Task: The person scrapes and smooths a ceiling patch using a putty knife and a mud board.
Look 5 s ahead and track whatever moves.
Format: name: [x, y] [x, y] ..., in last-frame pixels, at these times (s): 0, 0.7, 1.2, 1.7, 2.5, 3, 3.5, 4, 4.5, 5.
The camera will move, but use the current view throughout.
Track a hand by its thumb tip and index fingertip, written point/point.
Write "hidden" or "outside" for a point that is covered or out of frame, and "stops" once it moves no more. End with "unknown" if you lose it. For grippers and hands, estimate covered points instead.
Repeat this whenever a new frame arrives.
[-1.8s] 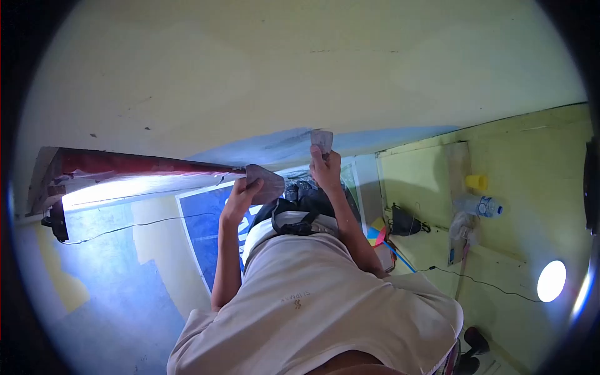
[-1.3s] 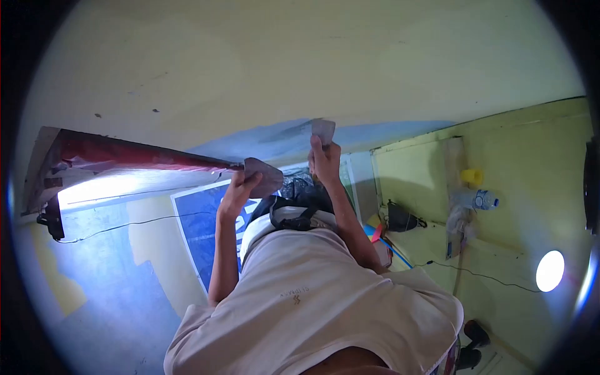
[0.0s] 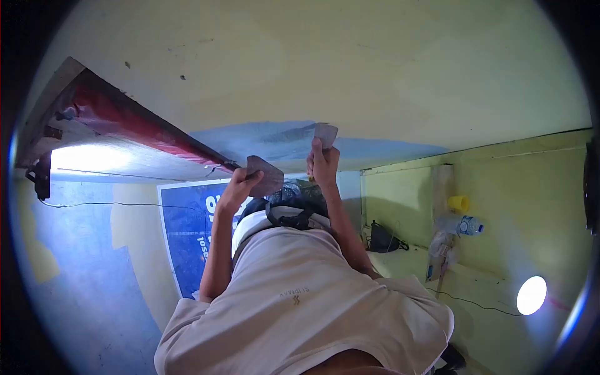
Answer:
narrow metal putty knife: [324, 138] [324, 138] [346, 154] [371, 174] [297, 129] [296, 132] [291, 133] [273, 132] [323, 151] [334, 158]
wide metal scraper (mud board): [264, 176] [269, 179] [302, 165] [284, 145] [243, 152] [244, 159] [239, 156] [238, 154] [260, 140] [253, 152]
left hand: [260, 175]/[261, 175] [267, 176]/[266, 178] [300, 153]/[305, 153] [268, 138]/[278, 137] [226, 148]/[233, 142] [231, 151]/[238, 148] [227, 147]/[234, 149] [228, 145]/[237, 147] [245, 134]/[257, 131] [241, 142]/[250, 143]
right hand: [316, 140]/[313, 158] [316, 140]/[314, 158] [339, 154]/[335, 173] [366, 174]/[358, 190] [300, 144]/[300, 144] [296, 144]/[296, 145] [290, 144]/[291, 143] [271, 143]/[278, 140] [321, 162]/[324, 161] [331, 163]/[326, 177]

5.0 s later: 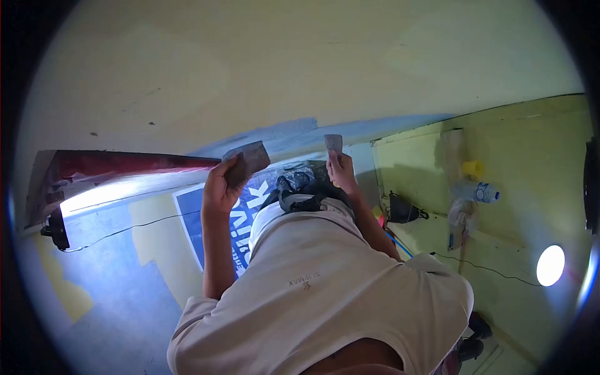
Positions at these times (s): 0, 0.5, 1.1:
narrow metal putty knife: [334, 146] [324, 137] [325, 138]
wide metal scraper (mud board): [247, 162] [274, 174] [286, 176]
left hand: [232, 156]/[242, 153] [267, 168]/[271, 165] [279, 172]/[279, 175]
right hand: [331, 151]/[329, 167] [319, 143]/[320, 156] [321, 142]/[320, 159]

